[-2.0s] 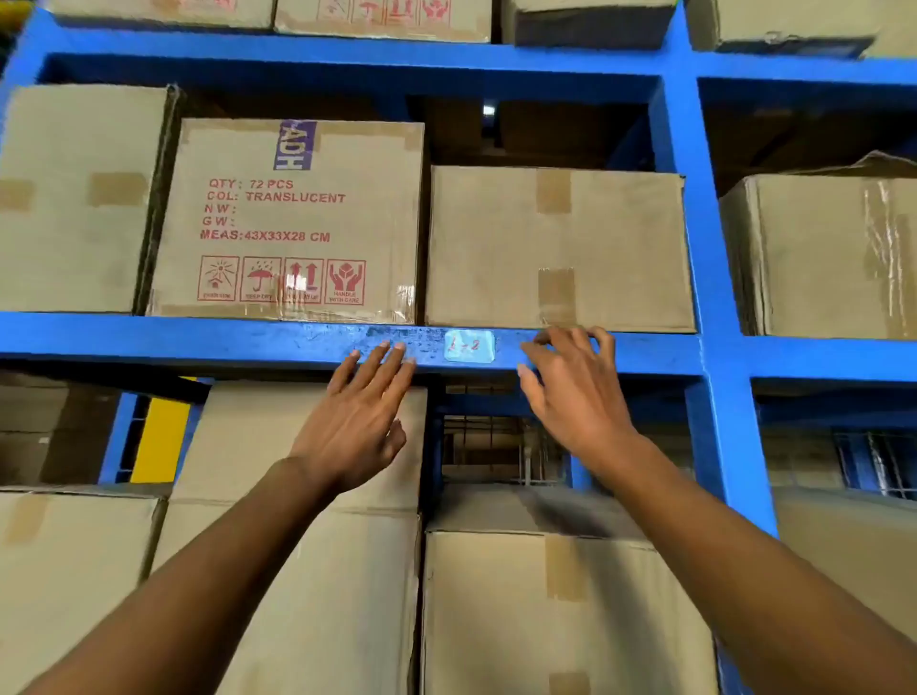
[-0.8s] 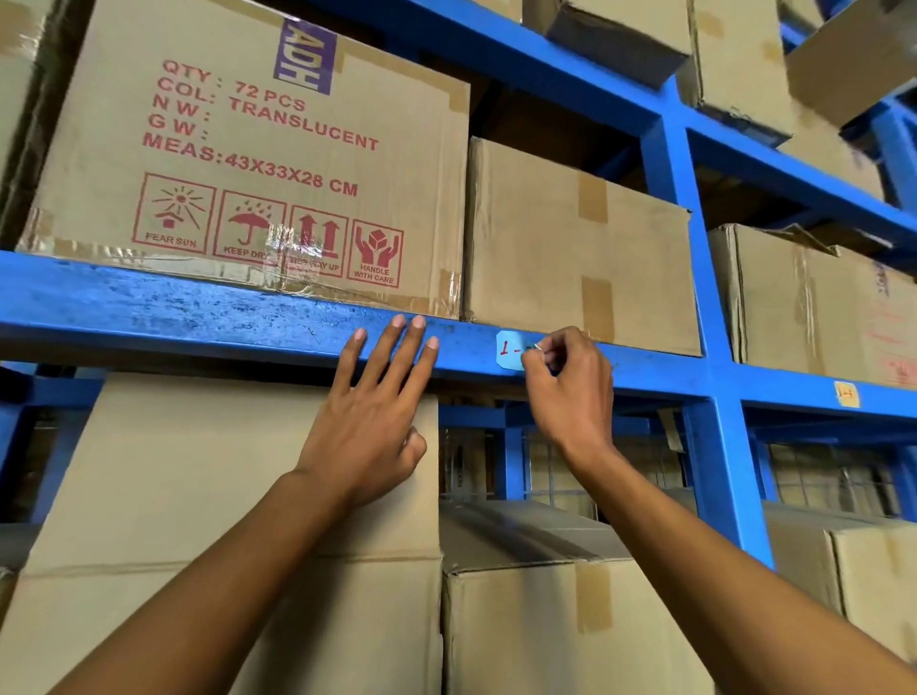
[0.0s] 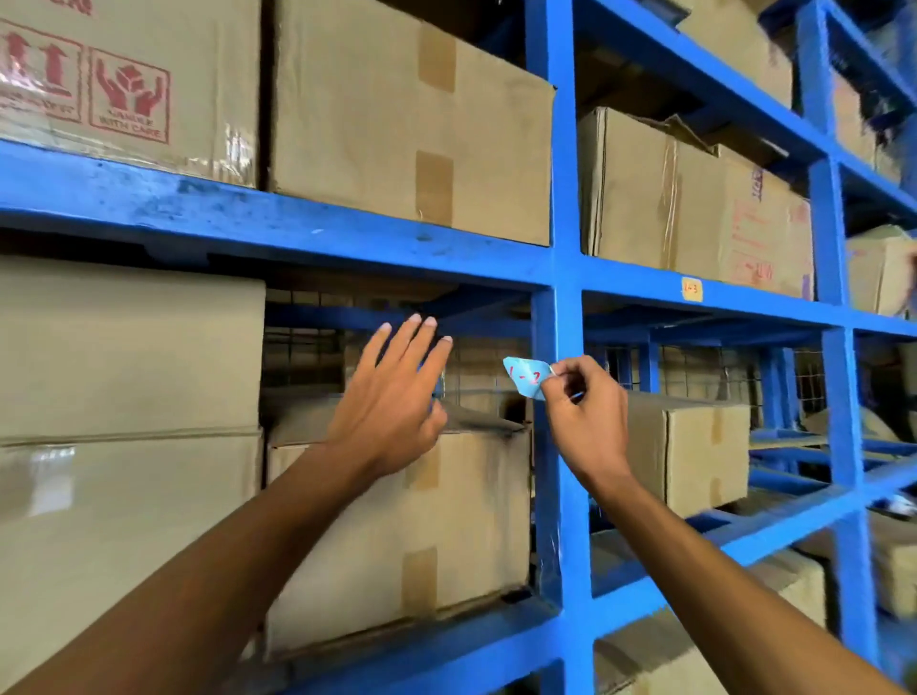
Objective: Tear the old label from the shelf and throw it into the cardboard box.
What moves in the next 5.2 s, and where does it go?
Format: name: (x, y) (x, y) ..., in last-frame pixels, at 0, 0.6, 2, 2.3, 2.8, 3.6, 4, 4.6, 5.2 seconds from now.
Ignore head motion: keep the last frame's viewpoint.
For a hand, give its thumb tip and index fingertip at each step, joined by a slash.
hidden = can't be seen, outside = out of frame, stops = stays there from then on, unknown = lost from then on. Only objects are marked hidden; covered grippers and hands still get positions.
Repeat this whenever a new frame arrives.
light blue 1-2 label: (527, 377) (610, 605) outside stops
left hand: (441, 398)/(448, 332) (592, 674)/(582, 607) outside outside outside outside outside outside outside
right hand: (551, 378)/(547, 379) (676, 624)/(659, 616) outside outside outside/(406, 689) outside outside outside outside

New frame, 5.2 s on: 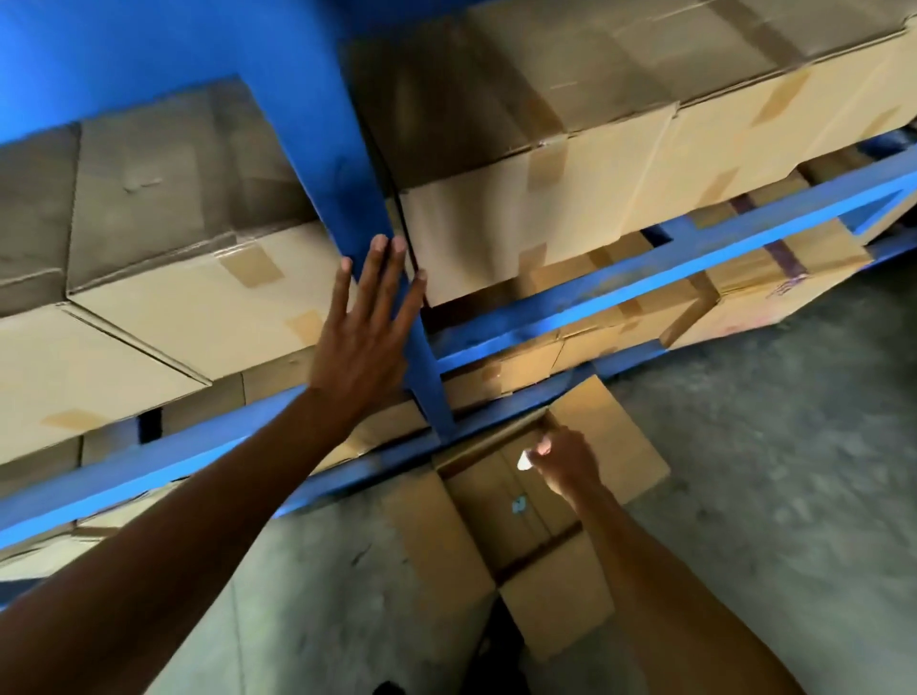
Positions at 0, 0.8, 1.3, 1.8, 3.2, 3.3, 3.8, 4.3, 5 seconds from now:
purple 1-4 label: (526, 459) (552, 474) stops
pale orange 1-3 label: hidden hidden hidden hidden hidden hidden hidden outside (520, 459)
right hand: (526, 448)/(537, 452) (572, 394)/(574, 395) outside unknown

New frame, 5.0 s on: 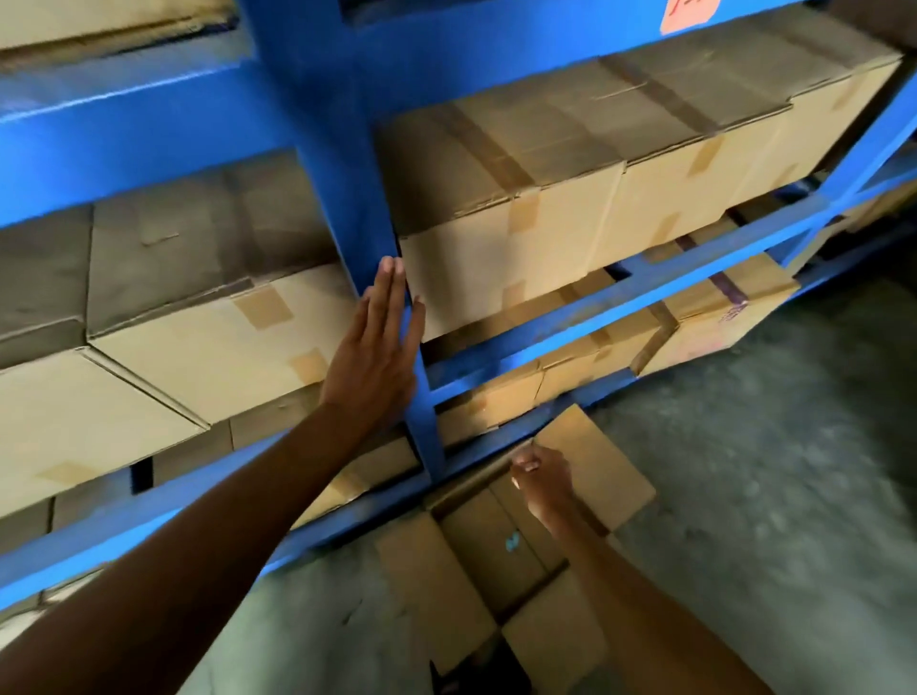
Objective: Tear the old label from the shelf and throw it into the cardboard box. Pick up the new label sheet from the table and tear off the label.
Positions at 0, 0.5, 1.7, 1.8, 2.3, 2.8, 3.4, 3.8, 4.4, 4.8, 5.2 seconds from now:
salmon pink 1-5 label: (689, 13) (689, 13) outside outside outside (626, 104) (508, 413) (502, 466) hidden hidden hidden
left hand: (416, 351)/(412, 286) (424, 358)/(421, 294) (526, 189)/(517, 19) (532, 183)/(524, 11) (530, 188)/(518, 22) (487, 249)/(503, 137) (393, 392)/(406, 353) (399, 381)/(409, 346) (539, 505)/(559, 470) outside outside
right hand: (515, 470)/(511, 466) (534, 450)/(533, 449) (690, 8)/outside (689, 6)/outside outside (611, 125)/(625, 133) (507, 417)/(505, 419) (526, 452)/(520, 453) (631, 612)/(615, 625) outside unknown

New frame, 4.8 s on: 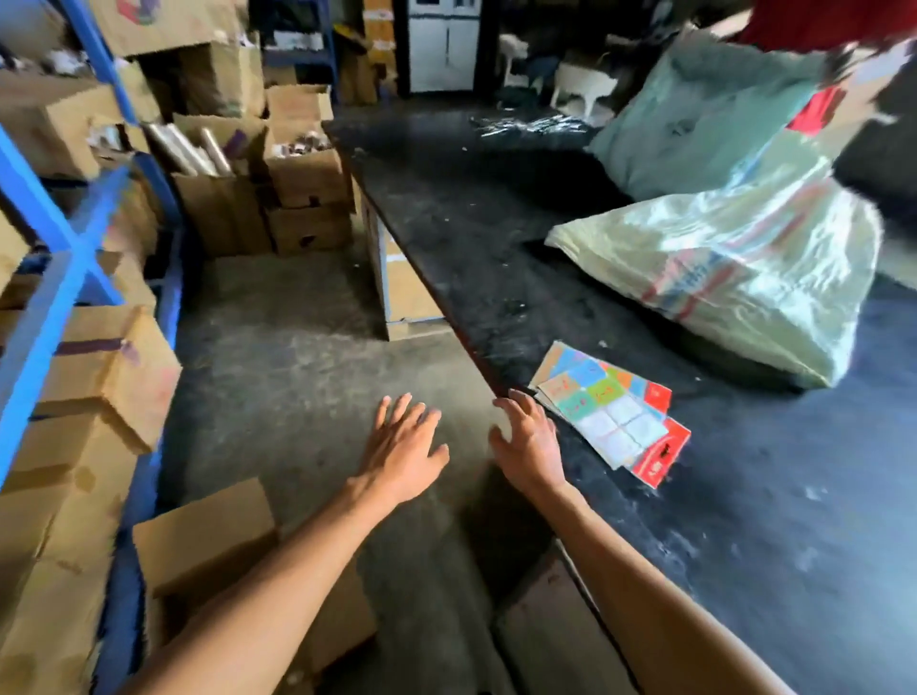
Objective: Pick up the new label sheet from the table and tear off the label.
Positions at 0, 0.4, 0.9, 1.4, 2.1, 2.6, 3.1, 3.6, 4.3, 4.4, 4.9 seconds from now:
sheet of numbered labels: (602, 413) (602, 413) (581, 412) (564, 413) (511, 360) (5, 261) hidden hidden hidden hidden hidden
beige 1-2 label: (559, 387) (559, 387) (544, 384) (533, 382) (316, 317) outside hidden hidden hidden hidden hidden
teal 1-4 label: (576, 406) (576, 406) (553, 405) (538, 402) (341, 353) outside hidden hidden hidden hidden hidden
left hand: (446, 437)/(436, 401) (592, 443)/(579, 410) (559, 436)/(546, 423) (540, 435)/(530, 430) (484, 348)/(480, 346) outside unknown
right hand: (494, 436)/(495, 405) (629, 449)/(633, 422) (591, 456)/(583, 428) (600, 451)/(603, 418) (552, 317)/(534, 351) (65, 186)/(47, 203) unknown

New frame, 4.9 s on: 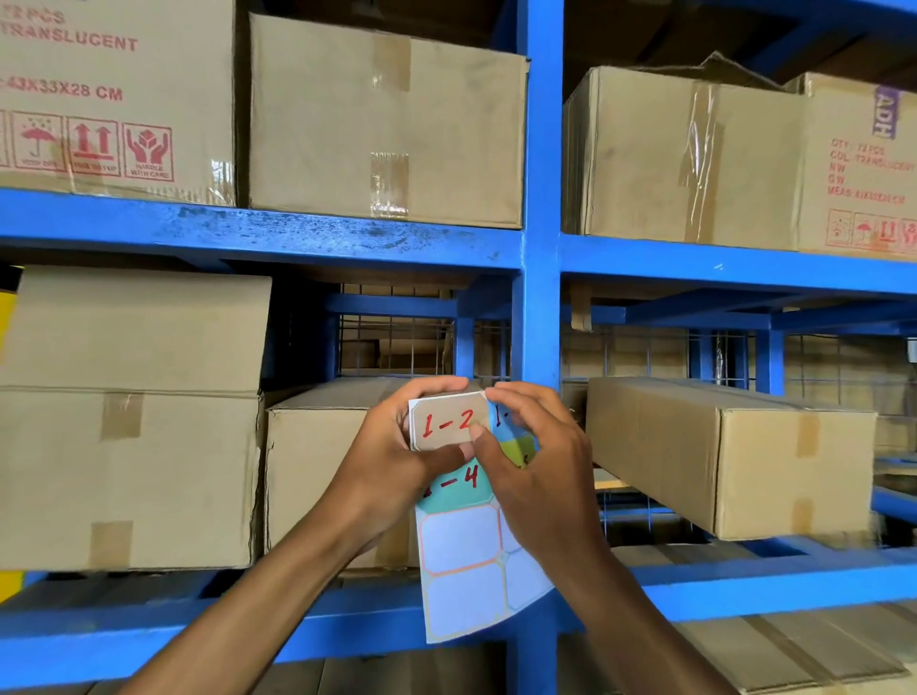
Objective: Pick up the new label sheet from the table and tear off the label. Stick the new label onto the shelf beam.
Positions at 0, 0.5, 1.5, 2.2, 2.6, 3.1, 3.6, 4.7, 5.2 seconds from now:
sheet of numbered labels: (476, 513) (454, 501) (436, 473) (224, 403) (177, 357) (221, 352) (223, 351) (213, 346) (207, 345)
beige 1-2 label: (447, 421) (438, 403) (423, 406) (278, 291) (284, 227) (286, 224) (282, 226) (291, 231) (291, 231)
teal 1-4 label: (453, 483) (435, 462) (417, 452) (221, 370) (231, 349) (242, 325) (244, 326) hidden hidden
left hand: (477, 453)/(472, 392) (441, 401)/(446, 393) (425, 443)/(413, 395) (233, 345)/(227, 310) (227, 302)/(218, 226) (264, 287)/(252, 209) (266, 285)/(260, 213) (258, 279)/(262, 212) (255, 276)/(270, 216)
right hand: (478, 420)/(486, 389) (471, 436)/(480, 407) (456, 405)/(452, 406) (298, 289)/(289, 275) (290, 219)/(291, 221) (296, 220)/(295, 221) (292, 223)/(289, 224) (310, 224)/(305, 230) (329, 218)/(354, 211)

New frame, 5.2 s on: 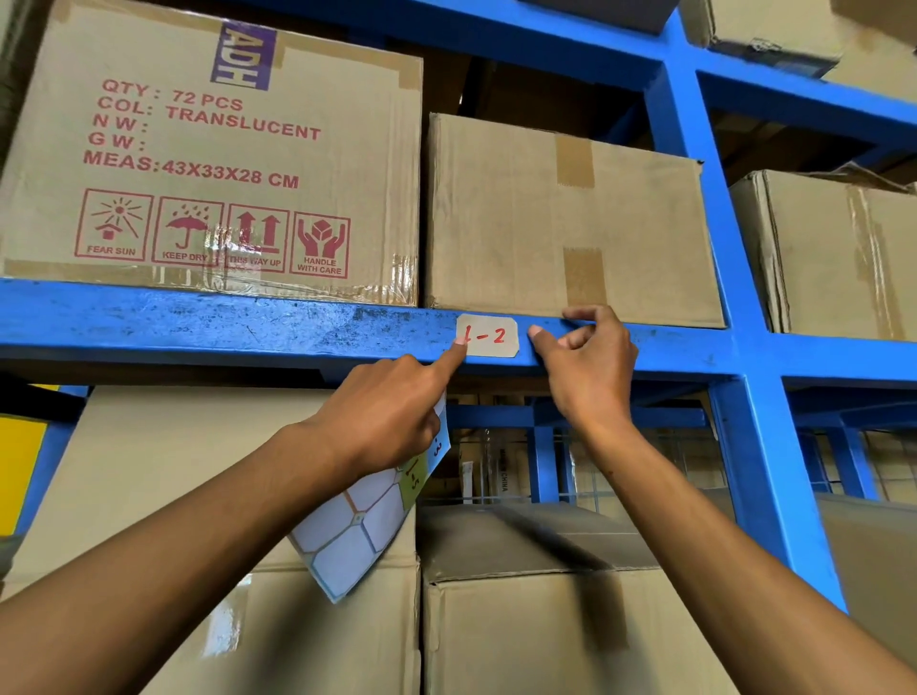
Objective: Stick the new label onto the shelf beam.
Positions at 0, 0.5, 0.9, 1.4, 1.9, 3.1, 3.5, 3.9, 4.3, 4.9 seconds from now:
sheet of numbered labels: (372, 494) (371, 494) (379, 530) (394, 546) (387, 557) outside outside outside outside outside
teal 1-4 label: hidden (411, 457) (415, 487) (426, 505) (419, 509) (443, 671) outside outside outside outside
left hand: (435, 394)/(465, 318) (449, 405)/(478, 292) (443, 431)/(470, 314) (446, 449)/(471, 327) (433, 451)/(456, 336) (403, 579)/(393, 459) outside outside outside outside
right hand: (534, 319)/(561, 311) (521, 357)/(494, 308) (514, 391)/(495, 330) (525, 399)/(506, 336) (524, 378)/(519, 314) (489, 662)/(480, 634) outside outside outside outside

